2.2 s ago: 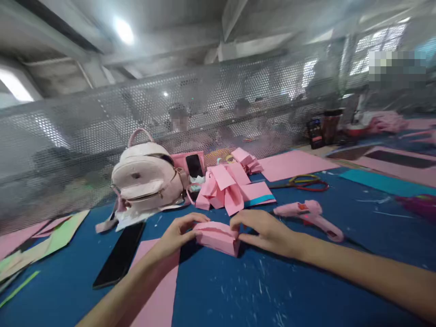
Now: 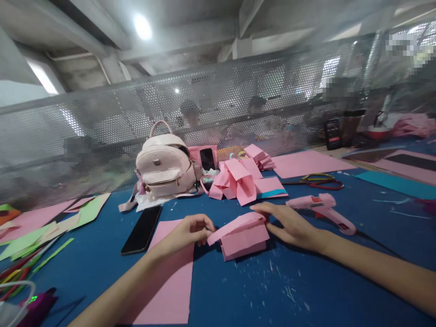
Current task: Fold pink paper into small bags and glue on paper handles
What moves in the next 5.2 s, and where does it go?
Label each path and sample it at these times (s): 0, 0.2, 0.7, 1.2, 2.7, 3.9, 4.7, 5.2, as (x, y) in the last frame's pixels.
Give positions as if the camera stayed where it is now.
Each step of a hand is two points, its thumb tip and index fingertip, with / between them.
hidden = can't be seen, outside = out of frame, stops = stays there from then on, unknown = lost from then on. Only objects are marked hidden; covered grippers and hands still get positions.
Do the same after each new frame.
small folded pink paper bag: (244, 240) (244, 240) (245, 243) (244, 244) (239, 246) (211, 245) stops
pink paper handle strip: (236, 223) (238, 220) (239, 219) (240, 220) (233, 220) (235, 208) (230, 198) (262, 250)
left hand: (215, 233)/(215, 233) (217, 241)/(218, 243) (225, 247)/(218, 245) (225, 243)/(220, 245) (218, 223)/(216, 218) (216, 224)/(213, 226) (193, 213)/(210, 205) (227, 249)/(250, 247)
right hand: (266, 221)/(250, 210) (267, 223)/(251, 209) (263, 222)/(252, 203) (261, 224)/(251, 207) (252, 221)/(249, 211) (255, 215)/(255, 210) (267, 206)/(263, 200) (293, 274)/(272, 261)

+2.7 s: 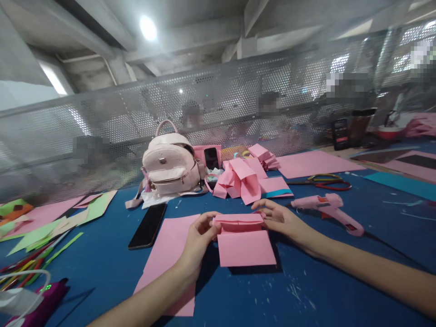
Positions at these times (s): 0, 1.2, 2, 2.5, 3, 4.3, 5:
small folded pink paper bag: (245, 243) (217, 242) stops
pink paper handle strip: (238, 218) (240, 206) (236, 196) (269, 247) (278, 291) (261, 273) (261, 272)
pink hot glue gun: (329, 206) (329, 206) (329, 206) (329, 206) (329, 206) (303, 235) (300, 233)
left hand: (223, 221)/(221, 216) (221, 221)/(218, 224) (200, 209)/(216, 203) (234, 244)/(257, 243) (279, 283)/(263, 283) (267, 249)/(258, 261) (266, 247)/(258, 260)
right hand: (258, 219)/(255, 209) (261, 214)/(261, 209) (274, 205)/(269, 199) (299, 272)/(278, 259) (357, 226)/(381, 223) (306, 248)/(289, 235) (307, 250)/(290, 235)

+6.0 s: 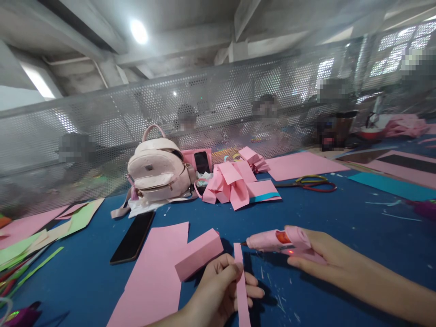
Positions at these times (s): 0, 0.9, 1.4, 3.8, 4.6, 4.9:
pink paper handle strip: (241, 284) (242, 284) (241, 285) (243, 299) (236, 262) (223, 243)
pink hot glue gun: (286, 242) (281, 241) hidden (326, 206) stops
left hand: (247, 257)/(240, 270) (248, 257)/(240, 270) (247, 257)/(239, 271) (244, 269)/(234, 275) (204, 223)/(199, 230) (190, 220)/(192, 225)
right hand: (288, 258)/(271, 237) (281, 257)/(272, 247) unknown

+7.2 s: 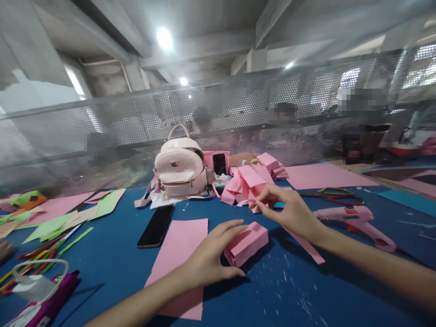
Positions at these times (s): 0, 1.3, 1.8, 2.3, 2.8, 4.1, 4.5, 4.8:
small folded pink paper bag: (247, 243) (251, 252) (255, 266) (253, 265) (252, 261) (256, 252) stops
pink paper handle strip: (290, 232) (279, 241) (258, 236) (288, 272) (281, 255) (272, 242) (242, 224) (242, 224)
left hand: (249, 283)/(251, 228) (238, 232)/(234, 233) (244, 231)/(233, 224) (244, 230)/(240, 231) (243, 232)/(235, 236) (233, 225)/(234, 231) (236, 227)/(234, 235) (236, 227)/(236, 232)
right hand: (255, 203)/(258, 206) (249, 209)/(260, 213) (236, 220)/(242, 220) (236, 228)/(241, 229) (235, 226)/(231, 221) (243, 225)/(242, 226) (235, 220)/(240, 224) (234, 221)/(239, 224)

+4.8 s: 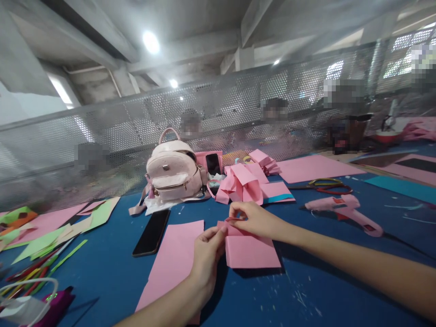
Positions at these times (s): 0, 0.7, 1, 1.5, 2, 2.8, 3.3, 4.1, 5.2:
left hand: (229, 226)/(230, 231) (231, 228)/(231, 232) (229, 226)/(229, 222) (231, 227)/(229, 221) (221, 221)/(228, 224) (227, 222)/(232, 224) (228, 223)/(232, 228) (230, 223)/(230, 227) (234, 229)/(232, 229)

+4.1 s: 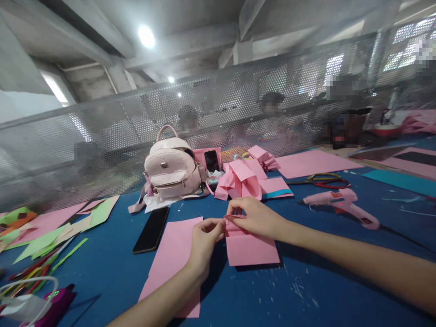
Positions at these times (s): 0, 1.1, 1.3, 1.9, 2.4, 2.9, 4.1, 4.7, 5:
small folded pink paper bag: (251, 245) (251, 243) (251, 243) (251, 242) (249, 243) (249, 243) (241, 236) stops
left hand: (228, 219)/(229, 223) (232, 225)/(230, 225) (229, 222)/(229, 226) (229, 228)/(228, 222) (230, 221)/(226, 226) (233, 224)/(228, 226) (248, 260)/(241, 222) (235, 244)/(241, 223) (234, 242)/(234, 217)
right hand: (230, 217)/(231, 221) (231, 218)/(230, 223) (230, 219)/(229, 223) (231, 218)/(230, 223) (230, 218)/(229, 221) (230, 218)/(229, 222) (247, 233)/(231, 218) stops

